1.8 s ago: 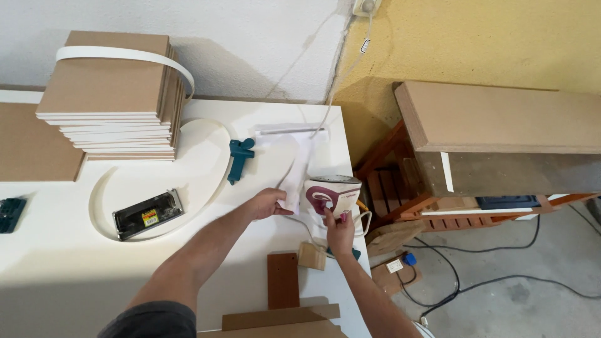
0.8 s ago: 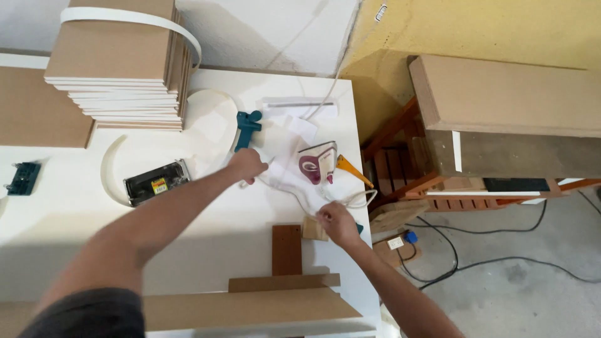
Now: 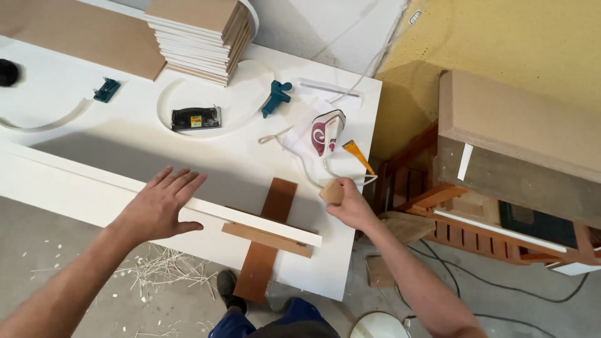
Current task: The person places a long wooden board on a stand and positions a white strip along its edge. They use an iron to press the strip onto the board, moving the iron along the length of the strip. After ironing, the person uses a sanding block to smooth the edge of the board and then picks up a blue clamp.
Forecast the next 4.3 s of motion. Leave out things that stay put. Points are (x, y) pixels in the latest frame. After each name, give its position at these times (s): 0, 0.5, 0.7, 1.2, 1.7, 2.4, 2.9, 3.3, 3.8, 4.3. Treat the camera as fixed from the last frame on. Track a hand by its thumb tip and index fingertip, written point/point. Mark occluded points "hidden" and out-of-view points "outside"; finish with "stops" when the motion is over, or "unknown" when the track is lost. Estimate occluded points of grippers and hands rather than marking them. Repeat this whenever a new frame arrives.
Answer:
small wooden block: (332, 192) (316, 240) (288, 229) (143, 190) (258, 231) (293, 236) (146, 185) (16, 158) (88, 190) (168, 201)
long board with white edge strip: (122, 184) (125, 191) (113, 185) (43, 165) (84, 175) (93, 176) (87, 170) (59, 172) (59, 170) (95, 178)
left hand: (202, 230)/(203, 178) (122, 187)/(132, 161) (129, 181)/(136, 161) (138, 185)/(137, 174) (122, 182)/(125, 167) (107, 178)/(114, 155) (45, 159)/(46, 134) (53, 166)/(50, 151) (39, 165)/(40, 144) (5, 153)/(11, 126)
right hand: (327, 210)/(338, 183) (307, 260)/(316, 224) (280, 247)/(292, 217) (140, 204)/(154, 177) (256, 250)/(264, 212) (288, 255)/(299, 226) (140, 201)/(160, 173) (12, 170)/(37, 144) (87, 203)/(109, 175) (164, 221)/(182, 191)

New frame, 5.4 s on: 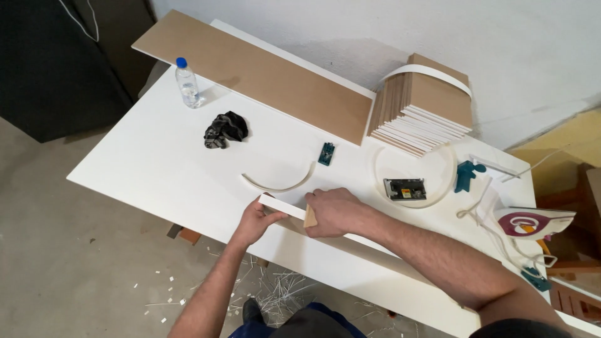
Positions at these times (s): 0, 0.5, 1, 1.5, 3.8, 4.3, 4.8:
small wooden block: (310, 217) (264, 206) (292, 218) (375, 251) (431, 227) stops
long board with white edge strip: (413, 266) (403, 259) (409, 261) (435, 272) hidden hidden (362, 267)
teal edge band end cutter: (467, 175) (467, 175) (467, 175) (467, 175) (467, 175) (467, 175) (480, 171)
left hand: (288, 220)/(282, 202) (285, 221)/(279, 198) (287, 219)/(281, 208) (283, 215)/(277, 213) unknown
right hand: (308, 230)/(309, 199) (263, 218)/(269, 187) (293, 228)/(293, 199) (368, 266)/(373, 237) (466, 236)/(468, 235) (467, 196)/(472, 199) (472, 180)/(482, 185)

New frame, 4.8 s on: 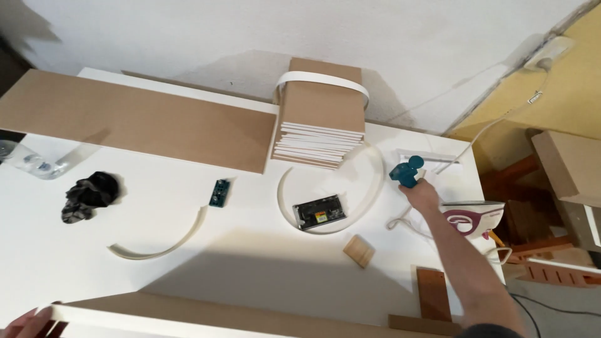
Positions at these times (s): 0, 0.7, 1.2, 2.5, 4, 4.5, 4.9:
long board with white edge strip: (282, 324) (349, 317) (354, 316) (348, 312) (327, 329) stops
teal edge band end cutter: (408, 173) outside outside (88, 288) outside outside outside
left hand: (50, 309)/(42, 313) (70, 299)/(70, 301) (79, 296)/(87, 293) (56, 271)/(89, 280) outside outside outside
right hand: (399, 186)/(415, 188) outside outside (95, 314)/(100, 289) outside outside outside

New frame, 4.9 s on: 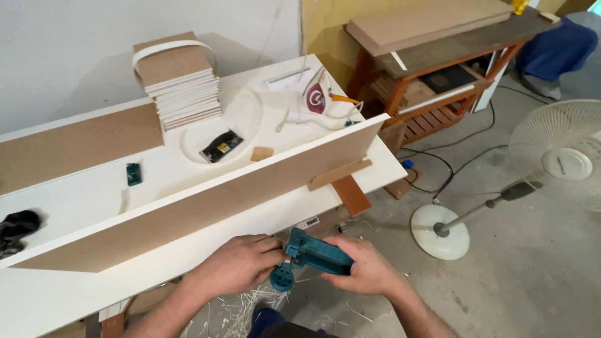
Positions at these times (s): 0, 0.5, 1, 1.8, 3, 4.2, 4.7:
teal edge band end cutter: (308, 255) (377, 221) (394, 167) (376, 104) (378, 130) (436, 114) (430, 165)
left hand: (274, 267)/(287, 262) (358, 226)/(354, 226) (343, 226)/(339, 230) (382, 111)/(366, 116) (363, 141)/(360, 134) (427, 119)/(415, 101) (422, 168)/(408, 145)
right hand: (323, 277)/(321, 241) (388, 237)/(384, 213) (409, 178)/(403, 162) (380, 138)/(379, 133) (391, 119)/(383, 132) (453, 99)/(448, 92) (440, 160)/(437, 156)

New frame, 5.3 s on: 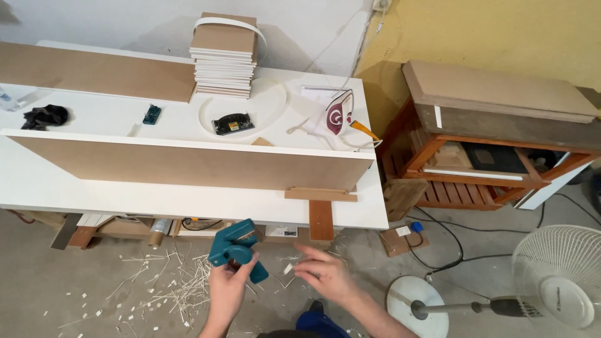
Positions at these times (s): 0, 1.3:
long board with white edge strip: (193, 162) (213, 173)
teal edge band end cutter: (235, 250) (374, 183)
left hand: (254, 255)/(243, 266) (269, 169)/(276, 161)
right hand: (297, 275)/(292, 268) (370, 195)/(382, 187)

